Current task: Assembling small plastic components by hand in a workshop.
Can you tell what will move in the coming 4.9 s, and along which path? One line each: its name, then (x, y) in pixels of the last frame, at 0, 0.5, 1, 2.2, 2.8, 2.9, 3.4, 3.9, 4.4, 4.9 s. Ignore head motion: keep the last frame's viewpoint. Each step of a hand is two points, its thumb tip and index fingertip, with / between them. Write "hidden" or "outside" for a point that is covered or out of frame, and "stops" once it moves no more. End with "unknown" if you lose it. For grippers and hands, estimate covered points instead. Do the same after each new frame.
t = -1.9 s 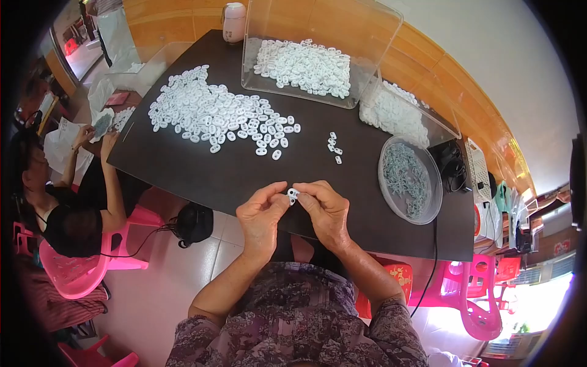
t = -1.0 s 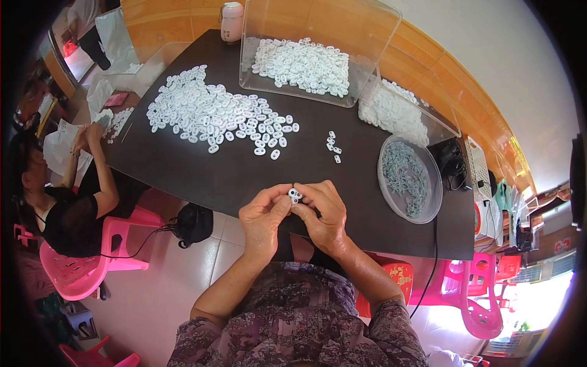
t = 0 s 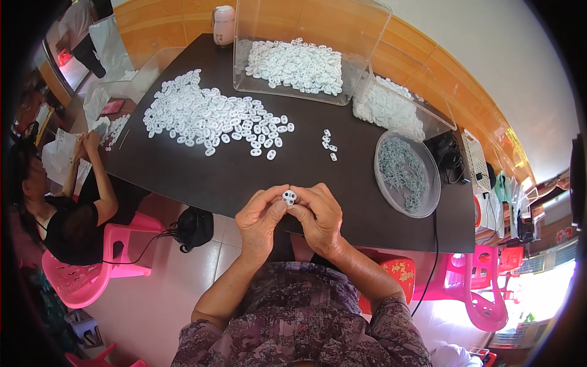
white plastic toggle assembly: (290, 197) (288, 199) (285, 200) (279, 206) (281, 210) (281, 210) (282, 205) (295, 192) hidden hidden
left hand: (285, 203)/(286, 188) (283, 204)/(281, 189) (282, 206)/(280, 189) (274, 209)/(274, 195) (275, 212)/(276, 200) (274, 211)/(276, 201) (274, 207)/(278, 196) (285, 203)/(279, 180) (274, 191)/(272, 180) (276, 187)/(276, 177)
right hand: (291, 206)/(293, 190) (288, 207)/(292, 191) (287, 209)/(291, 191) (278, 212)/(284, 197) (278, 211)/(283, 201) (278, 212)/(283, 201) (282, 208)/(286, 195) (303, 194)/(305, 187) (380, 106)/(382, 104) (328, 160)/(332, 159)

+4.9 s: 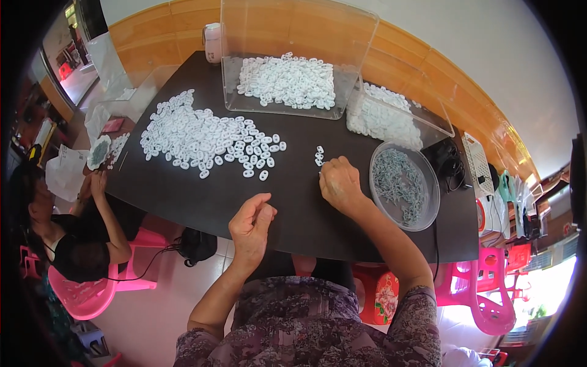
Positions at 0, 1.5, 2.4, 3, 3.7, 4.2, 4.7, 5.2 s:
small white plastic insert: hidden hidden hidden (290, 216) (296, 193) (293, 185) (288, 192) (288, 208)
left hand: (269, 207)/(269, 197) (286, 210)/(287, 207) (285, 210)/(286, 209) (290, 216)/(292, 214) (296, 195)/(294, 194) (294, 187)/(292, 186) (289, 193)/(288, 195) (288, 208)/(291, 205)
right hand: (322, 176)/(327, 175) (390, 194)/(389, 193) (390, 194)/(391, 198) (304, 216)/(304, 213) (302, 202)/(303, 199) (327, 178)/(330, 173) (298, 205)/(298, 203) (303, 209)/(302, 204)

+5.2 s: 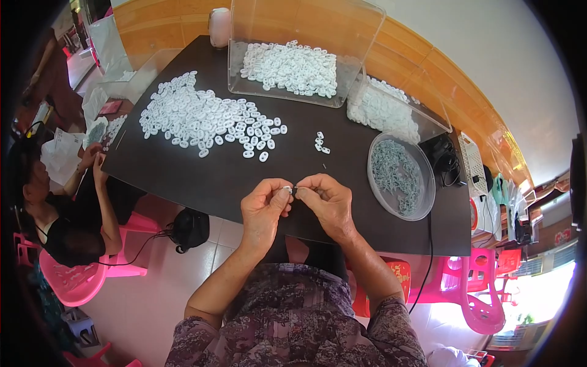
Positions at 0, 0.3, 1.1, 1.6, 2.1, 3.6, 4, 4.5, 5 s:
small white plastic insert: (287, 189) (286, 193) (281, 192) (263, 186) (261, 185) (276, 193) stops
white oval plastic shell: (263, 156) (263, 156) (263, 156) (263, 156) (272, 168) (291, 190) (285, 190) (289, 190) (283, 189)
tiny metal spring: (293, 188) (292, 193) (283, 191) (269, 184) (267, 184) (281, 191) (282, 191) (282, 192) hidden
left hand: (287, 189)/(291, 186) (287, 193)/(289, 191) (282, 194)/(282, 194) (263, 186)/(267, 185) (259, 186)/(264, 183) (275, 195)/(276, 184) (276, 195)/(279, 188) stops
right hand: (302, 191)/(301, 187) (298, 196)/(297, 193) (288, 195)/(289, 196) (285, 166)/(282, 159) (280, 170)/(277, 168) (295, 183)/(290, 186) (290, 188)/(284, 183) (293, 188)/(289, 182) (288, 187)/(285, 181)

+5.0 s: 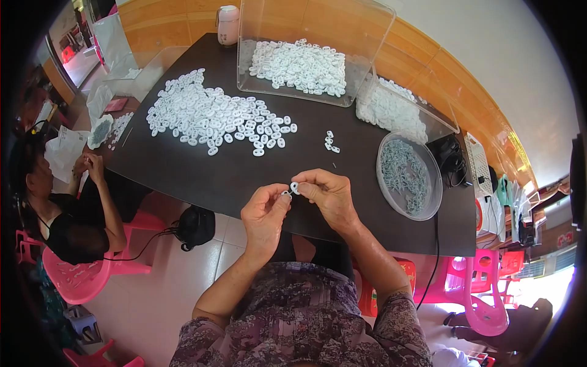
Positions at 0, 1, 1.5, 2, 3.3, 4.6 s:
white oval plastic shell: (294, 187) (293, 191) (291, 192) (292, 193) (292, 198) (290, 203)
right hand: (299, 186)/(295, 179) (302, 191)/(297, 185) (295, 205)/(294, 187) (296, 204)/(296, 187) (290, 209)/(295, 188) (290, 213)/(294, 193)

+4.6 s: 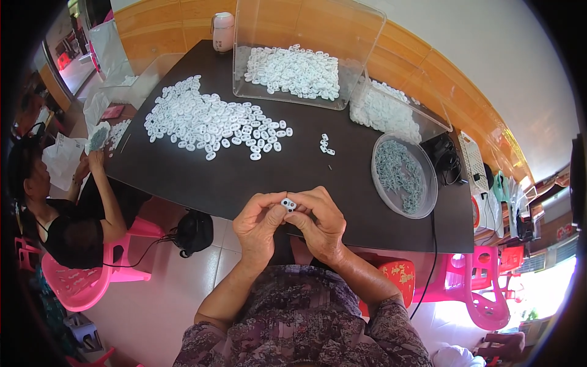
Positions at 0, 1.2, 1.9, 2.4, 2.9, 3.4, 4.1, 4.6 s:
small white plastic insert: (324, 150) (324, 150) (324, 150) (324, 150) (324, 150) (324, 150) (312, 163) (302, 174)
left hand: (283, 207)/(283, 195) (280, 209)/(281, 197) (275, 210)/(279, 197) (275, 208)/(278, 200) (280, 199)/(286, 192) (302, 179)/(304, 169) (308, 163)/(306, 158) (307, 177)/(301, 176)
right hand: (288, 214)/(292, 195) (281, 215)/(290, 196) (282, 209)/(288, 194) (279, 210)/(285, 197) (291, 201)/(297, 193) (411, 97)/(415, 92) (394, 158)/(395, 153) (330, 169)/(332, 165)

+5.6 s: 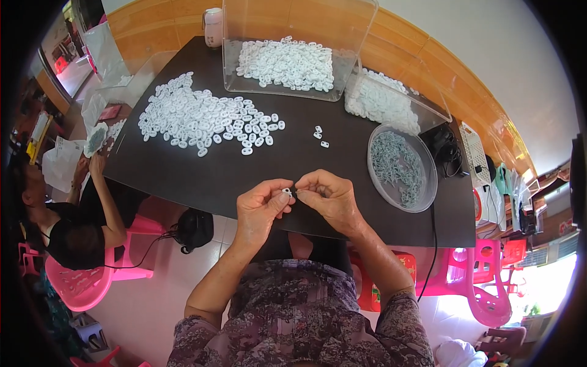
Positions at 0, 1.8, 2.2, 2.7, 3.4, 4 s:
small white plastic insert: (287, 192) (275, 194) (248, 184) (246, 183) (270, 188) (268, 187)
white oval plastic shell: (247, 150) (247, 150) (247, 150) (260, 168) (278, 178) (273, 181)
tiny metal spring: (295, 192) hidden (252, 181) (251, 180) (273, 184) hidden
left hand: (287, 193)/(290, 183) (280, 195)/(275, 176) (250, 187)/(244, 170) (246, 185)/(246, 174) (271, 189)/(273, 179) (271, 189)/(271, 177)
right hand: (301, 193)/(300, 186) (284, 193)/(286, 194) (264, 160)/(261, 152) (266, 167)/(263, 165) (282, 176)/(279, 172) (278, 180)/(274, 177)

